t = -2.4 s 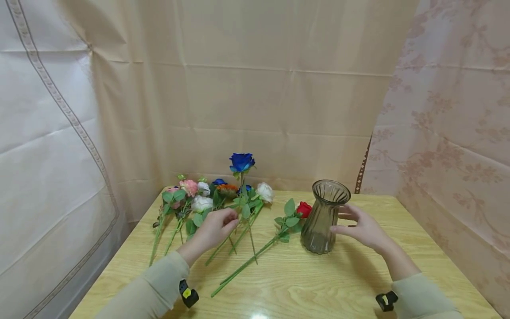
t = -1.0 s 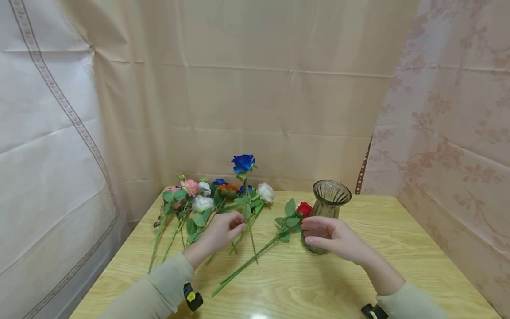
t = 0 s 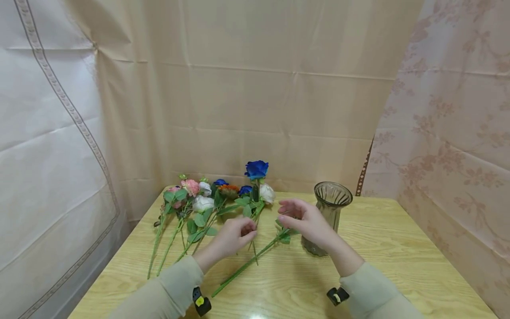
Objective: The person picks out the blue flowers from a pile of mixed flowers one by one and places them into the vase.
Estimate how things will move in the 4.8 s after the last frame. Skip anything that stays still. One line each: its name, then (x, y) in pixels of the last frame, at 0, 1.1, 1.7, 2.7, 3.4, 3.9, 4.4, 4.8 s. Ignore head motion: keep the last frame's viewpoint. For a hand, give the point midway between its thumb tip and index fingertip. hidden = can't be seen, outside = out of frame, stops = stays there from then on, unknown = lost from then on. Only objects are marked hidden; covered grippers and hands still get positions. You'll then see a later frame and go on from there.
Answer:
blue rose: (257, 187) (272, 190) (272, 194) (288, 169) (323, 148) (350, 144) (375, 136) (386, 130)
left hand: (258, 232) (269, 238) (269, 240) (262, 214) (274, 203) (282, 196) (292, 189) (301, 184)
right hand: (279, 211) (271, 204) (271, 204) (287, 183) (316, 160) (341, 154) (363, 147) (373, 141)

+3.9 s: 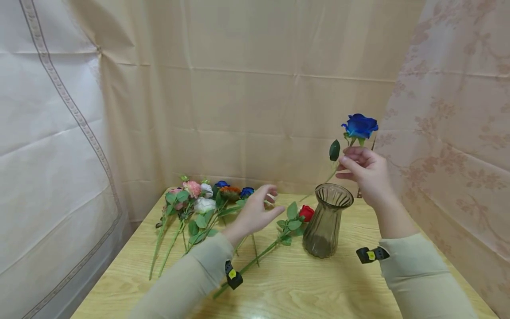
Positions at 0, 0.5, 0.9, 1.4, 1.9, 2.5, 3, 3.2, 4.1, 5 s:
blue rose: (351, 145) (375, 138) (386, 132) (393, 129) (385, 135) (366, 146) (351, 158) (345, 163) (324, 183) (325, 189)
left hand: (283, 198) (293, 190) (302, 186) (311, 182) (317, 187) (318, 193) (318, 200) (317, 203) (314, 209) (314, 207)
right hand: (342, 156) (363, 149) (373, 143) (381, 139) (374, 145) (358, 157) (346, 169) (342, 174) (331, 186) (342, 178)

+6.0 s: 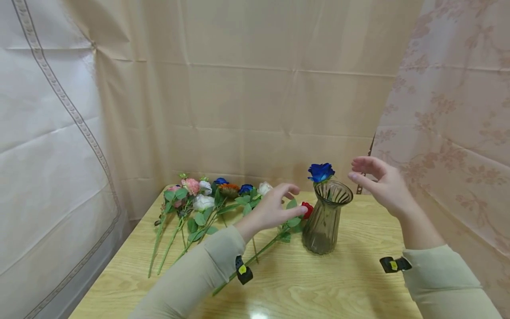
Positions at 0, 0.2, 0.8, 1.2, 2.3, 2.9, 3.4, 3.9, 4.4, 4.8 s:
left hand: (304, 200) (302, 203) (294, 209) (289, 214) (273, 221) (260, 211) (252, 205) (247, 211) (241, 219) (238, 226)
right hand: (352, 168) (352, 171) (350, 182) (346, 191) (331, 206) stops

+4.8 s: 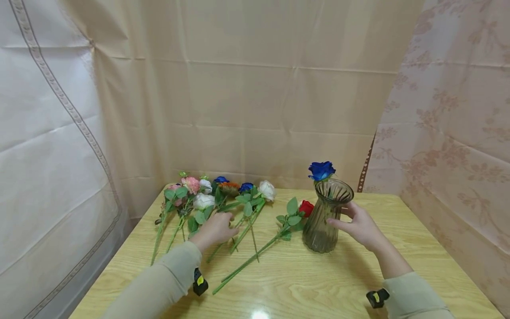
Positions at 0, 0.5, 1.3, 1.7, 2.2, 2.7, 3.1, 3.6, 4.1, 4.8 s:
white rose: (253, 202) (253, 202) (254, 201) (254, 191) (254, 184) (265, 192) (276, 206) (278, 215) (272, 220) (272, 220)
left hand: (238, 225) (236, 231) (231, 232) (234, 226) (240, 219) (249, 225) (256, 238) (257, 246) (255, 248) (256, 227)

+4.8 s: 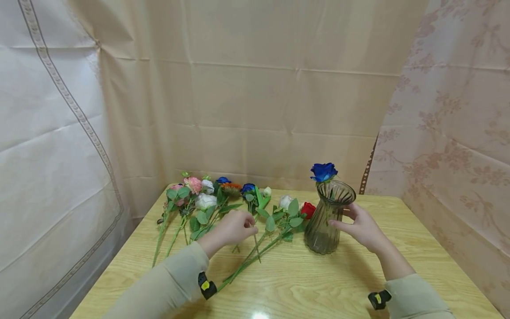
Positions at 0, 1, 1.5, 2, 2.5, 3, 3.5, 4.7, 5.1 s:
small white tulip: (258, 212) (258, 212) (258, 212) (258, 212) (258, 212) (258, 212) (258, 211) (260, 203) (268, 206)
left hand: (258, 228) (255, 206) (255, 210) (254, 216) (252, 225) (251, 231) (245, 236) (248, 229) (254, 230)

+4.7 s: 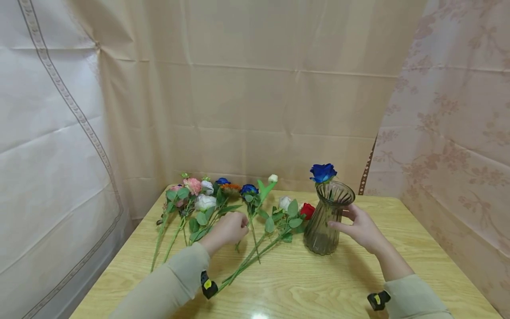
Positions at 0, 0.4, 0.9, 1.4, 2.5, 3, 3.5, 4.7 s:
small white tulip: (260, 204) (268, 207) (275, 218) (278, 227) stops
left hand: (247, 230) (253, 231) (256, 242) (253, 253) (259, 207) (257, 196) (254, 200) (252, 229)

